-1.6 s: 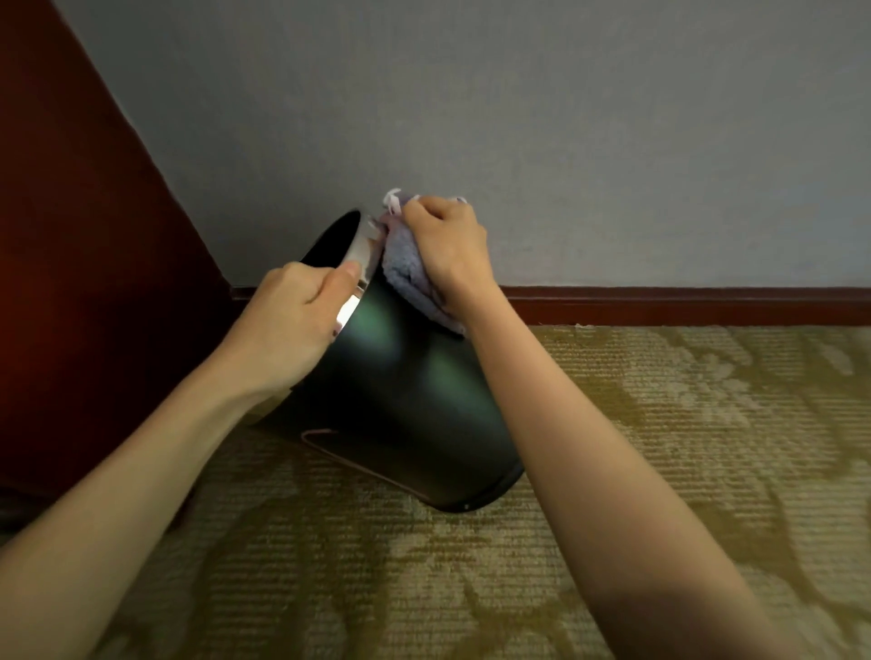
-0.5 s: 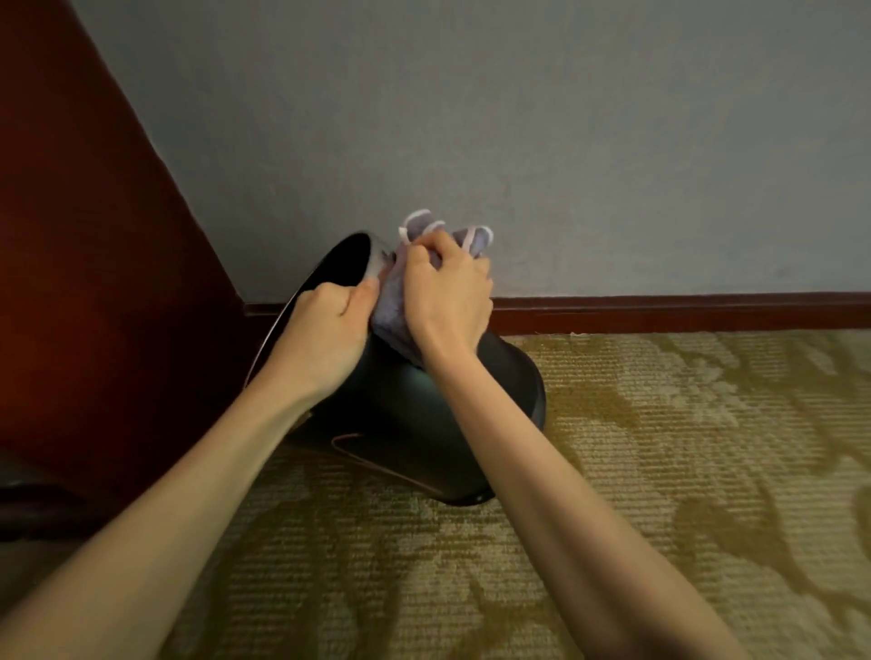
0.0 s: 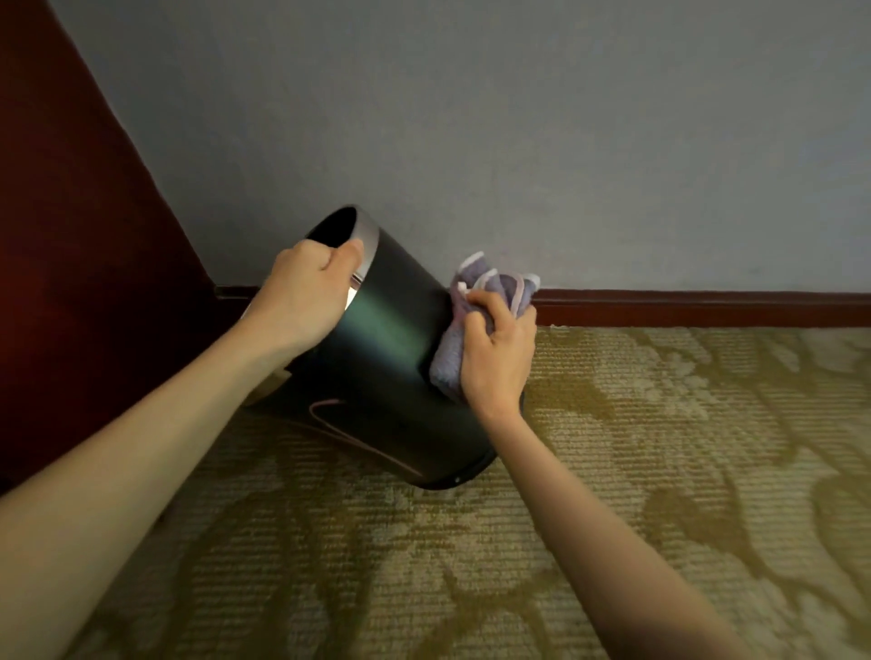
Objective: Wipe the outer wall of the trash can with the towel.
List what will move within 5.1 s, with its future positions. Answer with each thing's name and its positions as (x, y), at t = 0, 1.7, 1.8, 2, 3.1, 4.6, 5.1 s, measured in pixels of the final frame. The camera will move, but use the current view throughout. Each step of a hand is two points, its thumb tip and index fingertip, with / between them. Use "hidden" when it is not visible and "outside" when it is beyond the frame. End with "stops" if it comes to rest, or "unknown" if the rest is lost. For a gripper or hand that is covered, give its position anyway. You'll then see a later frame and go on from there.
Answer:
black trash can with silver rim: (385, 357) (498, 397) (496, 398) (493, 399) (391, 401) (333, 361) (354, 367)
purple towel with white trim: (476, 320) (611, 444) (605, 445) (609, 452) (562, 424) (455, 370) (471, 361)
left hand: (353, 227)/(332, 296) (471, 427)/(436, 407) (466, 423)/(427, 413) (469, 428)/(426, 420) (422, 270)/(402, 331) (281, 217)/(263, 289) (337, 241)/(300, 300)
right hand: (476, 307)/(463, 293) (619, 405)/(602, 404) (620, 391)/(602, 402) (613, 407)/(597, 410) (585, 374)/(558, 378) (439, 375)/(449, 342) (465, 312)/(461, 318)

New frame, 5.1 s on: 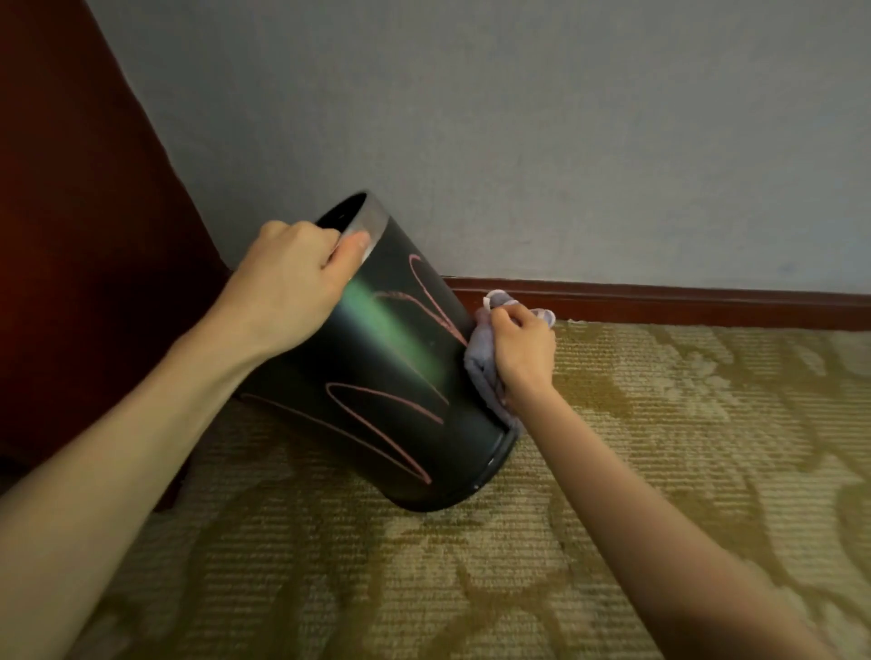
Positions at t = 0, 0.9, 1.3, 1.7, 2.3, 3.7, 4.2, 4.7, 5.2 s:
black trash can with silver rim: (377, 357) (369, 352) (350, 356) (366, 360) (386, 353) (375, 362) (378, 361) (373, 366) (380, 364)
purple towel with white trim: (493, 354) (468, 373) (455, 328) (484, 346) (462, 363) (449, 329) (458, 301) (459, 299) (437, 295)
left hand: (363, 223)/(323, 284) (358, 210)/(312, 272) (310, 222)/(276, 288) (364, 222)/(318, 288) (405, 200)/(369, 260) (391, 214)/(357, 279) (409, 241)/(367, 306) (405, 242)/(361, 304) (398, 218)/(369, 283)
right hand: (489, 302)/(482, 309) (450, 368)/(465, 338) (456, 301)/(457, 294) (482, 289)/(479, 300) (444, 355)/(467, 323) (432, 318)/(446, 291) (458, 240)/(450, 252) (459, 234)/(453, 249) (410, 283)/(430, 258)

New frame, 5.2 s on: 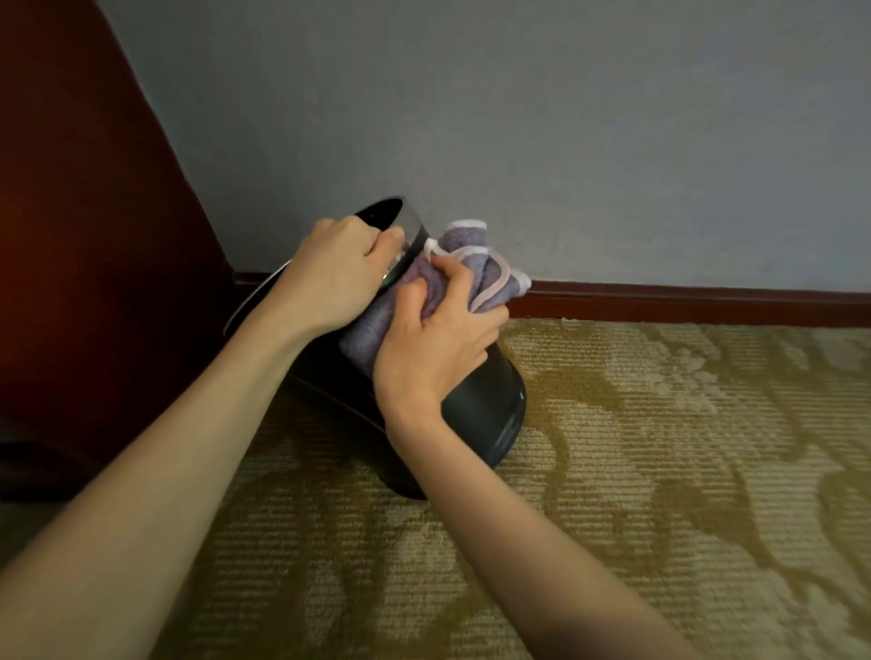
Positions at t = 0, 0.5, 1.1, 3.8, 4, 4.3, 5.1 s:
black trash can with silver rim: (384, 351) (370, 350) (372, 349) (485, 408) (491, 416) (485, 416) (467, 412)
purple towel with white trim: (435, 288) (413, 256) (418, 253) hidden (624, 469) (606, 468) (594, 459)
left hand: (400, 218)/(373, 277) (373, 227)/(343, 288) (377, 229)/(350, 288) (607, 414)/(586, 410) (570, 439)/(558, 408) (491, 460)/(458, 447) (567, 414)/(530, 423)
right hand: (411, 277)/(429, 255) (407, 199)/(406, 207) (416, 194)/(413, 208) unknown

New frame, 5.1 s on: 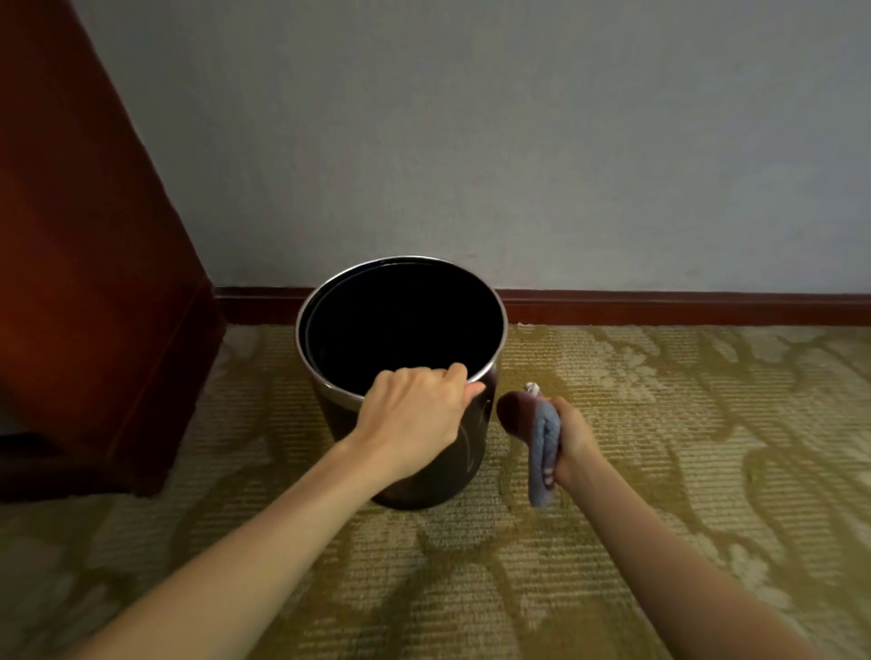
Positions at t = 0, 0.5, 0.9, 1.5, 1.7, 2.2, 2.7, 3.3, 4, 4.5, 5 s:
black trash can with silver rim: (404, 378) (345, 352) (316, 344) (296, 337) (305, 334) (316, 323) (324, 329) (339, 328) (337, 329) (342, 325) (334, 321)
purple towel with white trim: (535, 437) (504, 409) (444, 362) (402, 322) (414, 325) (377, 321) (400, 303) (389, 287) (382, 263) (376, 244) (352, 242)
left hand: (483, 374)/(459, 388) (325, 256)/(315, 307) (279, 237)/(262, 297) (229, 240)/(229, 295) (240, 237)/(234, 294) (267, 217)/(254, 258) (294, 230)/(283, 277) (324, 223)/(306, 260) (328, 230)/(328, 271) (337, 218)/(330, 266) (305, 209)/(298, 257)
right hand: (541, 401)/(522, 410) (503, 374)/(486, 380) (451, 330)/(442, 324) (396, 299)/(404, 294) (405, 282)/(411, 286) (349, 321)/(364, 301) (381, 251)/(389, 264) (380, 281)/(387, 266) (384, 220)/(385, 227) (356, 236)/(366, 225) (335, 234)/(342, 219)

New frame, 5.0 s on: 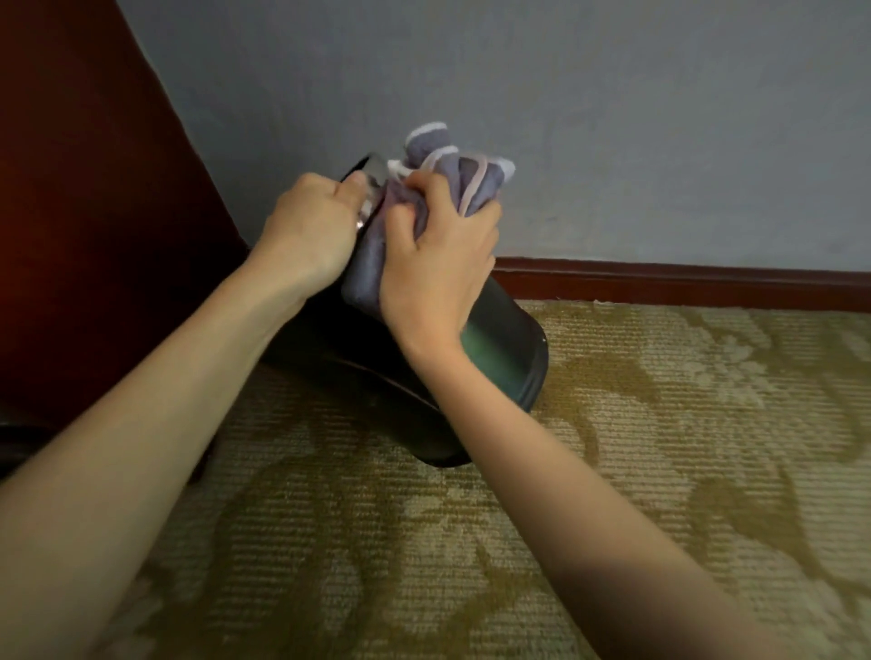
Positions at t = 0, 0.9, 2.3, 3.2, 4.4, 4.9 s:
black trash can with silver rim: (395, 316) (388, 321) (521, 384) (427, 378) (344, 336) (355, 343)
purple towel with white trim: (422, 211) (550, 353) (635, 428) (592, 402) (497, 336) (489, 323)
left hand: (360, 162)/(349, 230) (338, 170)/(320, 241) (518, 442)/(495, 414) (439, 255)/(388, 328) (293, 186)/(268, 259) (300, 221)/(273, 286)
right hand: (400, 200)/(408, 177) (547, 335)/(544, 322) (655, 387)/(638, 384) (615, 356)/(595, 351) (485, 339)/(491, 310) (481, 278)/(485, 280)

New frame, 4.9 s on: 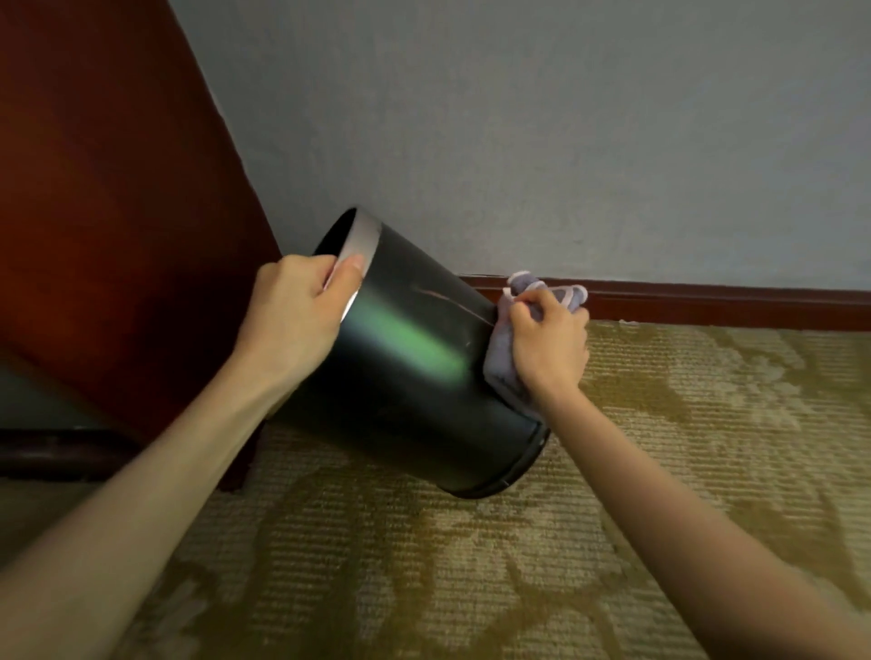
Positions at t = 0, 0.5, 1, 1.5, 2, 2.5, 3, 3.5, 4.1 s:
black trash can with silver rim: (401, 357) (415, 355) (415, 355) (426, 364) (412, 359) (405, 359) (423, 353) (422, 346) (433, 356)
purple towel with white trim: (521, 340) (520, 332) (521, 333) (521, 330) (472, 318) (457, 282) (440, 275) (507, 328) (582, 405)
left hand: (357, 247)/(330, 305) (377, 234)/(351, 294) (407, 243)/(384, 306) (422, 265)/(392, 326) (380, 242)/(353, 303) (376, 257)/(351, 316) (394, 219)/(386, 272) (399, 205)/(369, 254) (433, 228)/(402, 273)
right hand: (514, 297)/(516, 300) (518, 305)/(525, 303) (509, 321)/(512, 310) (516, 268)/(509, 277) (451, 311)/(459, 285) (429, 214)/(432, 227) (406, 271)/(425, 245) (493, 325)/(491, 292) (578, 387)/(577, 371)

